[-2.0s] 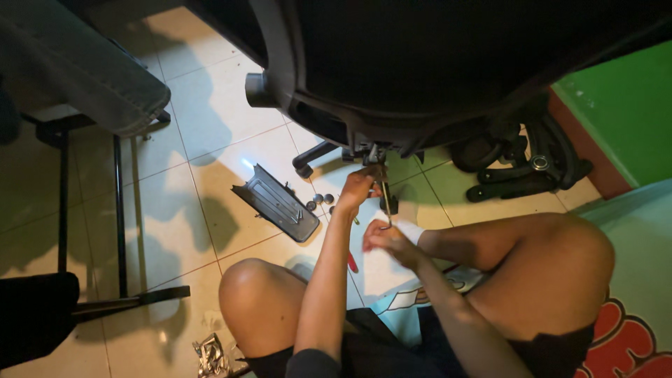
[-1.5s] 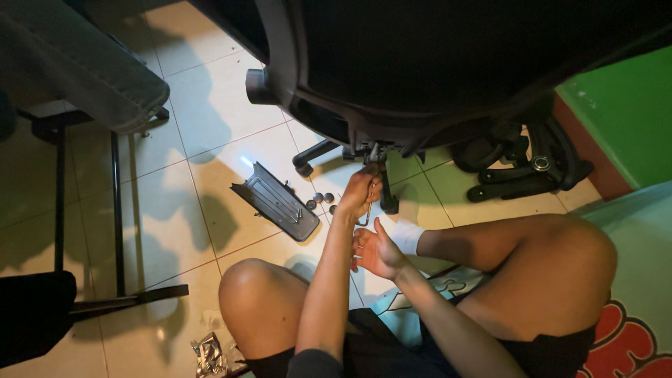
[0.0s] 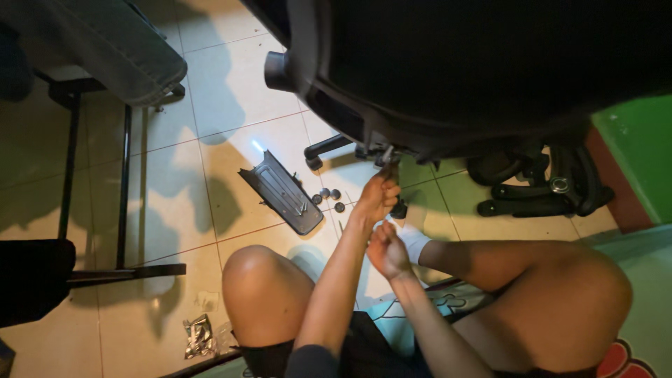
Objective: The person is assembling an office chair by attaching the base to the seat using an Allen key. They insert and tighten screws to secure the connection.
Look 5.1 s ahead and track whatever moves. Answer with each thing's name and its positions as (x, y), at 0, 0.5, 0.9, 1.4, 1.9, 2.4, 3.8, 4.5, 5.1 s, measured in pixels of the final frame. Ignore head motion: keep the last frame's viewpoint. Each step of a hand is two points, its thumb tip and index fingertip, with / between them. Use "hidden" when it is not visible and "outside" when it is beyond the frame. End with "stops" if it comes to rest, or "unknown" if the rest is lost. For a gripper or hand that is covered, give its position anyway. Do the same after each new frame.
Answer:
metal Allen key: (384, 218) (387, 214) (382, 218) (395, 216) (421, 214) (426, 185) (408, 166) (401, 176) (396, 177)
left hand: (387, 164)/(390, 174) (387, 163)/(390, 173) (397, 181)/(404, 189) (378, 179)/(385, 178) (401, 180)/(391, 178) (393, 164)/(399, 156) (398, 167)/(397, 148) (403, 167)/(401, 149) (402, 160)/(406, 151)
right hand: (389, 221)/(387, 236) (391, 222)/(386, 238) (372, 241)/(377, 250) (407, 225)/(404, 230) (465, 198)/(444, 214) (425, 192)/(414, 193) (411, 173)/(405, 167) (410, 174)/(408, 165) (399, 175)/(400, 165)

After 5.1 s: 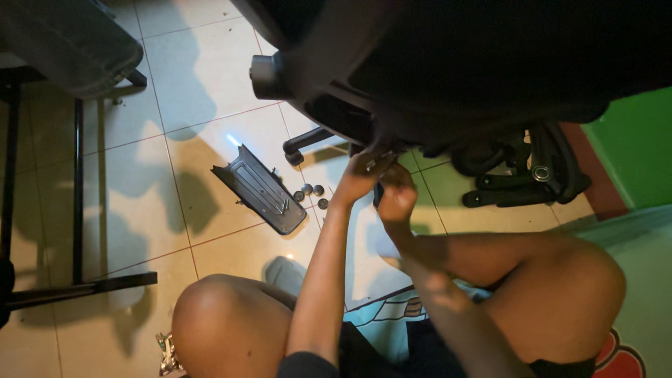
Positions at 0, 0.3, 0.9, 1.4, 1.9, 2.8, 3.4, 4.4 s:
metal Allen key: (382, 178) (386, 179) (383, 180) (364, 181) (379, 178) (411, 185) (414, 189) (409, 175)
black office chair: (430, 68) (428, 63) (424, 61) (413, 66) (392, 52) (382, 18) (374, 24) (380, 28)
left hand: (389, 161)/(392, 150) (394, 161)/(394, 147) (398, 167)/(392, 146) (384, 174)/(377, 152) (399, 159)/(397, 141) (423, 159)/(415, 143) (416, 159)/(406, 148) (418, 158)/(410, 148)
right hand: (385, 176)/(386, 165) (398, 175)/(394, 166) (404, 175)/(398, 165) (420, 180)/(402, 164) (424, 164)/(419, 153) (449, 148)/(443, 146) (453, 149)/(439, 148) (444, 149)/(437, 152)

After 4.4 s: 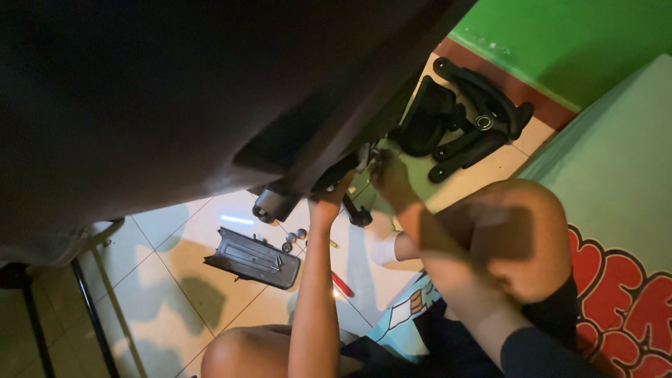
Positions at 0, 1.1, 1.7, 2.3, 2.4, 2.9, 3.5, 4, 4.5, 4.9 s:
metal Allen key: (365, 187) (360, 188) (364, 182) (326, 190) (318, 195) (248, 198) (234, 200) hidden hidden hidden
black office chair: (262, 94) (261, 96) (297, 87) (302, 63) (297, 64) (310, 70) (295, 75) (306, 72) (306, 66) (323, 66)
left hand: (351, 177)/(342, 171) (351, 178)/(341, 172) (356, 192)/(350, 174) (318, 193)/(313, 182) (306, 195)/(297, 179) (241, 209)/(247, 186) (219, 193)/(243, 179) (195, 185)/(232, 173) (208, 173)/(231, 170) (217, 181)/(206, 166)
right hand: (383, 152)/(378, 157) (376, 148)/(371, 155) (380, 135)/(372, 142) (349, 190)/(339, 190) (345, 195)/(340, 204) (339, 192)/(346, 177) (309, 208)/(317, 175) (308, 203)/(314, 197) (303, 184)/(305, 172) (313, 177)/(315, 170)

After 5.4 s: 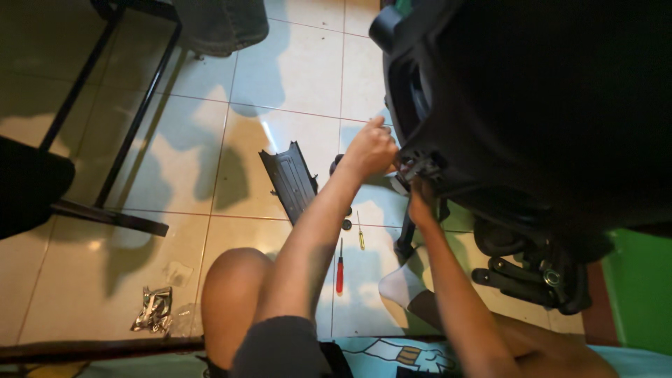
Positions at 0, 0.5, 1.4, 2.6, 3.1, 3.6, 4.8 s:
metal Allen key: hidden hidden hidden hidden hidden (384, 179) (401, 198)
black office chair: (520, 126) (514, 127) (515, 122) (533, 45) (551, 84) stops
left hand: (394, 152)/(383, 151) (387, 150)/(380, 152) (404, 175)/(386, 177) (396, 170)/(371, 149) (393, 170)/(378, 165) (392, 180)/(389, 200) (398, 178)/(397, 174)
right hand: (414, 179)/(410, 173) (415, 181)/(413, 174) (417, 186)/(421, 173) (399, 162)/(405, 150) (392, 171)/(395, 155) (396, 175)/(392, 169) (404, 204)/(400, 200)

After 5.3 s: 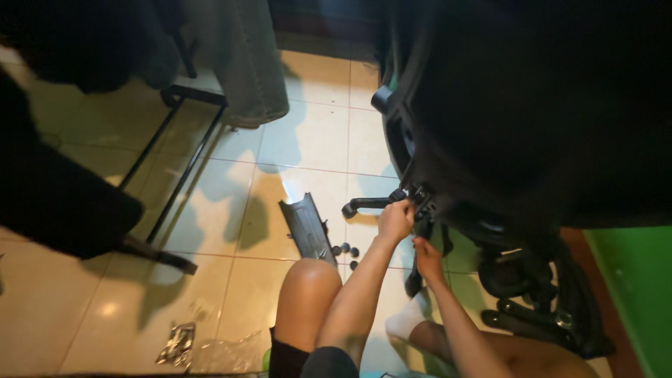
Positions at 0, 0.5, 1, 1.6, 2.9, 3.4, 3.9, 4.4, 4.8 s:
metal Allen key: (413, 234) (423, 224) (441, 222) (426, 188) (425, 226) (431, 220) (443, 232) (446, 215) (404, 193)
left hand: (411, 207)/(412, 208) (422, 202)/(422, 192) (425, 196)/(424, 191) (432, 203)/(430, 198) (433, 217)/(427, 228) (438, 223)/(431, 219) (433, 216)/(434, 215) (437, 216)/(434, 212) (426, 217)/(434, 216)
right hand: (415, 235)/(409, 237) (427, 238)/(425, 239) (463, 240)/(460, 235) (431, 171)/(428, 162) (414, 226)/(412, 213) (417, 222)/(415, 213) (454, 248)/(454, 244) (452, 218)/(453, 206) (426, 217)/(422, 211)

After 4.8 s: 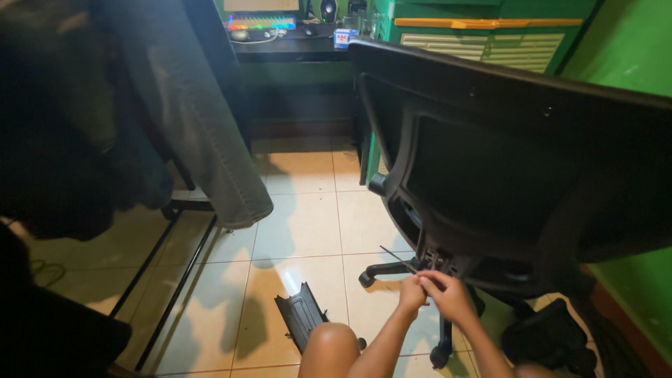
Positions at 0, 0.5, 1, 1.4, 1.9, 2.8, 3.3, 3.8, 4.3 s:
metal Allen key: (399, 259) (410, 265) (438, 271) (446, 288) (446, 280) (439, 287) (436, 291) (445, 294) (443, 278)
left hand: (427, 279)/(435, 277) (435, 273)/(431, 287) (446, 273)/(439, 274) (438, 273)/(439, 273) (430, 273)/(434, 277) (412, 273)/(409, 260) (433, 278)/(432, 279) (431, 276)/(431, 277) (436, 284)/(434, 273)
right hand: (424, 280)/(420, 274) (437, 283)/(435, 269) (440, 278)/(434, 270) (448, 295)/(454, 298) (462, 284)/(458, 275) (400, 290)/(413, 261) (427, 304)/(434, 297) (457, 310)/(462, 313) (455, 273)/(453, 269)

